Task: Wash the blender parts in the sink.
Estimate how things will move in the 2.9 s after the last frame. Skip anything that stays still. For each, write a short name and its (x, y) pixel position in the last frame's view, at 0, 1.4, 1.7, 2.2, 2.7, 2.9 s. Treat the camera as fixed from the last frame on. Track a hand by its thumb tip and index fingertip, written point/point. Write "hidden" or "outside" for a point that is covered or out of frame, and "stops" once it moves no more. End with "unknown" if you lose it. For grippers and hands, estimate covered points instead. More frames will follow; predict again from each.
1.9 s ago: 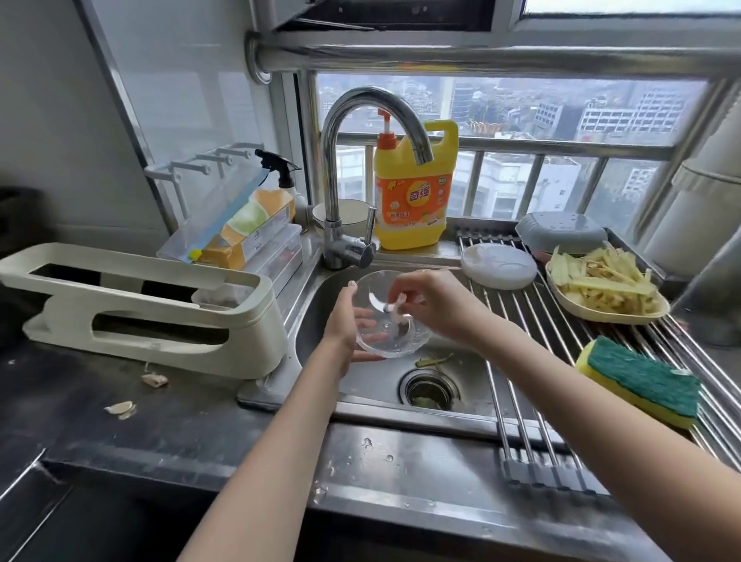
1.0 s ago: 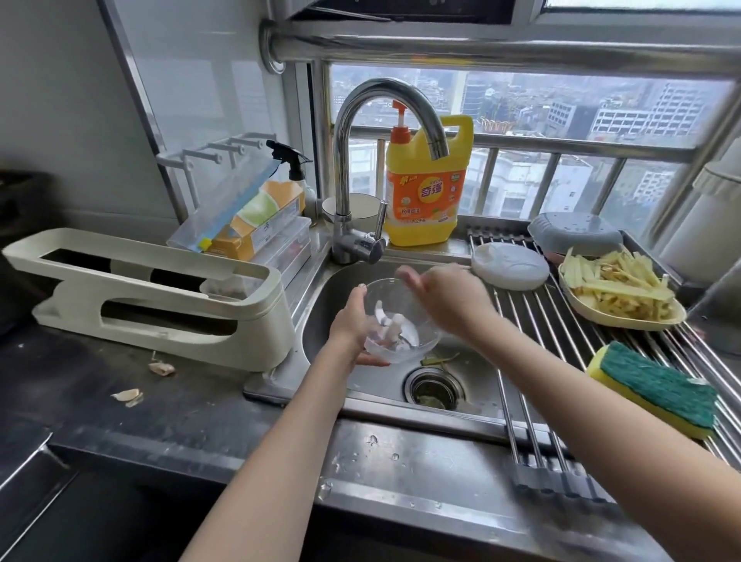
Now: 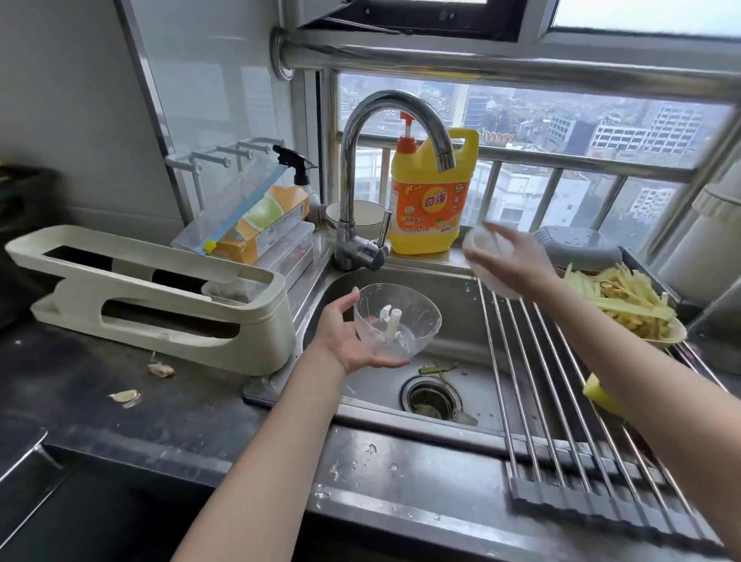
clear plastic blender bowl: (397, 322) (390, 325) (395, 330) (394, 301) (378, 327) (363, 312)
round white blender lid: (492, 261) (444, 253) (392, 301) (382, 281) (366, 306) (353, 278)
left hand: (370, 293)/(395, 323) (362, 294)/(388, 322) (364, 290)/(394, 306) (360, 268)/(388, 278) (351, 268)/(385, 280) (327, 270)/(362, 276)
right hand: (457, 253)/(475, 222) (440, 228)/(428, 218) (374, 320)/(364, 266) (364, 298)/(362, 236) (354, 328)/(330, 266) (318, 288)/(336, 250)

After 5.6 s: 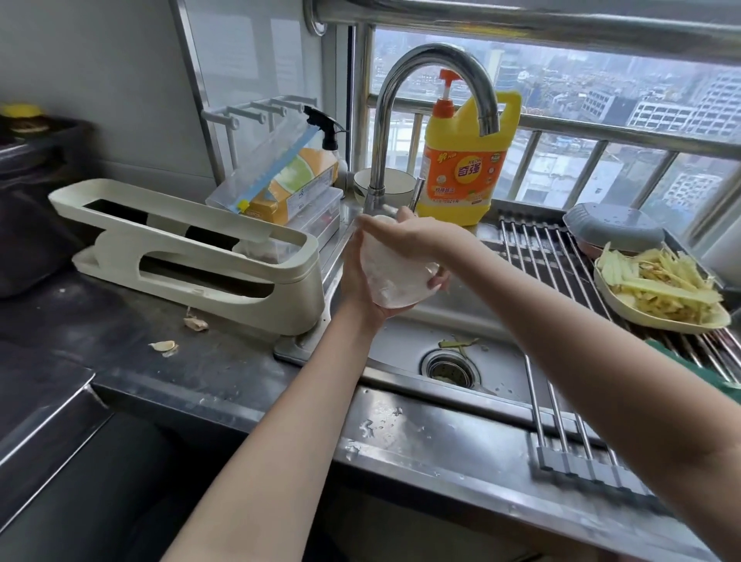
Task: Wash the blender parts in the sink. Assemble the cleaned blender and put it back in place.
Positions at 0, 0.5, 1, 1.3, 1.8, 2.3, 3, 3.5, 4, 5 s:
clear plastic blender bowl: (399, 278) (399, 273) (435, 261) (422, 290) (450, 271) (140, 210) hidden hidden hidden hidden
round white blender lid: (391, 246) (388, 243) (431, 240) (421, 278) (453, 240) (109, 133) hidden hidden hidden hidden
right hand: (355, 216)/(384, 210) (356, 231)/(372, 213) (402, 232)/(436, 198) (420, 273)/(444, 209) (481, 218)/(449, 238) (135, 81)/(194, 68) unknown

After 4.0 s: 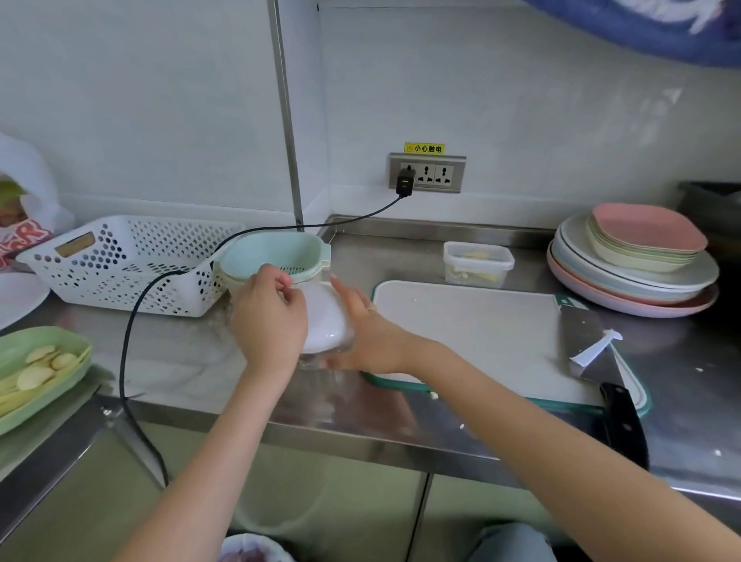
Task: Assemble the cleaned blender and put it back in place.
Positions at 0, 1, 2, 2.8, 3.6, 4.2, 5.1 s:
small green dish: (35, 375) (35, 375) (48, 369) (31, 313) (137, 246) (123, 259) (153, 251)
white perforated basket: (133, 265) (133, 265) (133, 265) (133, 265) (155, 235) (148, 244) (156, 243)
bunch of ginger strips: (28, 385) (28, 385) (30, 383) outside (125, 249) (128, 264) (114, 324)
black power cable: (174, 273) (174, 273) (174, 273) (174, 273) (192, 282) (192, 290) (170, 281)
left hand: (281, 290)/(284, 282) (382, 272)/(390, 275) outside outside (110, 273)/(76, 249) (117, 279)/(118, 295) (94, 261)/(112, 249)
right hand: (317, 365)/(335, 275) (484, 266)/(466, 253) (46, 365)/(63, 384) (14, 328)/(18, 361) (155, 263)/(151, 269) (151, 244)/(141, 234) (157, 232)/(171, 225)

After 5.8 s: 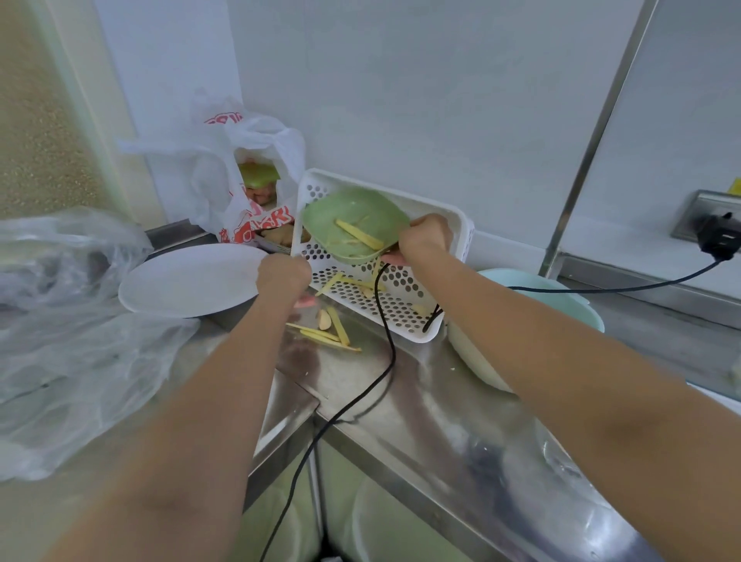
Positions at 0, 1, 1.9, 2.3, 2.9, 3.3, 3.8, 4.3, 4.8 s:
small green dish: (354, 225) (365, 219) (368, 224) (366, 225) (368, 226) (369, 224) (366, 235) (380, 224) (387, 240)
white perforated basket: (382, 255) (386, 257) (386, 247) (385, 246) (387, 246) (389, 245) (384, 251) (407, 253) (387, 274)
black power cable: (379, 282) (377, 261) (384, 264) stops
left hand: (298, 261)/(301, 267) (361, 268)/(339, 259) (365, 287)/(351, 279) (357, 278)/(363, 278) (381, 297)/(374, 284) (354, 281)/(360, 281) (357, 305)/(353, 294) (331, 237)/(327, 229) (363, 255)/(387, 225)
right hand: (409, 239)/(406, 230) (422, 214)/(423, 215) (421, 224)/(427, 224) (420, 226)/(426, 225) (420, 230)/(427, 229) (423, 230)/(427, 229) (419, 229)/(424, 233) (433, 237)/(433, 239) (424, 232)/(432, 229)

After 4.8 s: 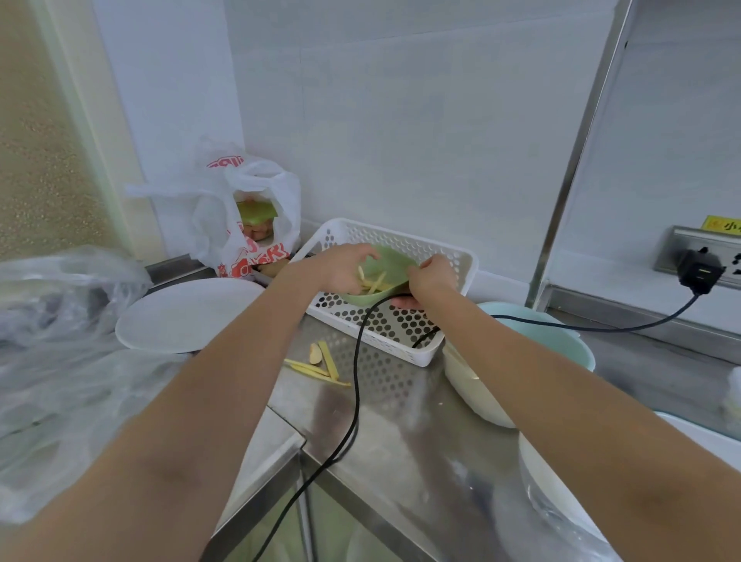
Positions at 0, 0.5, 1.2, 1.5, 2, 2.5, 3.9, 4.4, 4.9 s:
small green dish: (377, 276) (368, 270) (359, 279) (359, 279) (364, 276) (361, 280) (350, 284) (361, 284) (355, 301)
bunch of ginger strips: (318, 366) (318, 366) (320, 368) (311, 367) (357, 283) (355, 286) (349, 290) (357, 290) (362, 315)
round ginger slice: (192, 464) (192, 464) (192, 464) (192, 464) (192, 464) (192, 464) (337, 281) (338, 280) hidden
black power cable: (377, 304) (368, 304) (365, 314) (366, 314) (364, 311) (362, 317) (361, 322) (366, 320) (380, 310)
left hand: (354, 291)/(377, 261) (287, 314)/(305, 298) (308, 371)/(300, 372) (299, 369)/(290, 371) (350, 281)/(353, 262) (218, 412)/(225, 391) (274, 318)/(276, 307) (330, 256)/(336, 239) (320, 289)/(296, 263)
right hand: (412, 268)/(421, 265) (414, 268)/(418, 263) (412, 276)/(413, 267) (412, 276)/(414, 268) (405, 273)/(409, 270) (416, 266)/(419, 265) (407, 274)/(412, 277) (415, 274)/(416, 280) (372, 313)/(380, 318)

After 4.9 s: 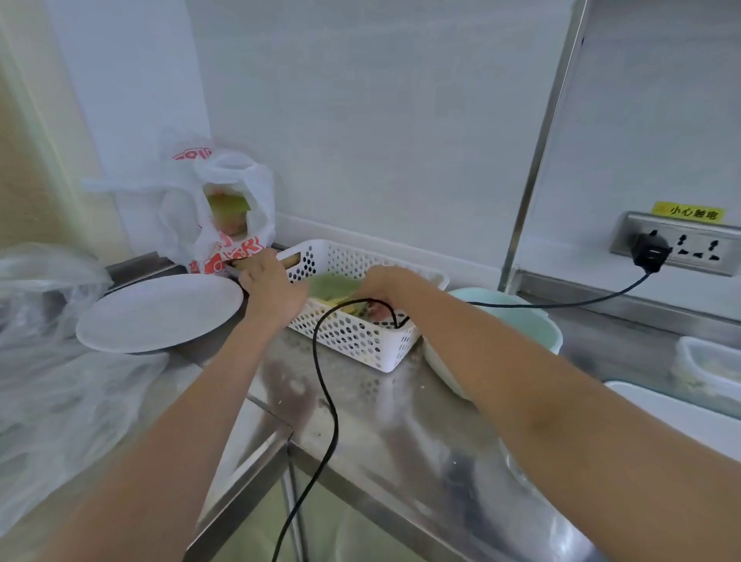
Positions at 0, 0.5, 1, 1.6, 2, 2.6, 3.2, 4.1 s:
clear plastic blender bowl: (523, 469) (523, 469) (561, 472) (530, 385) (501, 348) stops
round white blender lid: (557, 450) (557, 450) (580, 453) (580, 375) (599, 396) (599, 396) (599, 396) (567, 353)
small green dish: (336, 292) (355, 313) stops
mint colander nested in cream bowl: (492, 340) (492, 340) (490, 346) (505, 419) (519, 423) (500, 356) (526, 374) (526, 374)
black power cable: (361, 300) (367, 311) (367, 311) (367, 311) (367, 311) (367, 311) (367, 311) (375, 312)
left hand: (299, 282)/(273, 257) (361, 245)/(363, 230) (481, 404)/(498, 360) (446, 441)/(471, 419) (498, 447)/(497, 347) (496, 380)/(469, 302) outside/(644, 437) (523, 361)/(517, 338)
right hand: (353, 304)/(361, 308) (516, 285)/(488, 275) (567, 531)/(549, 367) (548, 409)/(524, 298) (529, 470)/(503, 371) (517, 378)/(507, 304) outside (622, 328)/(605, 333)

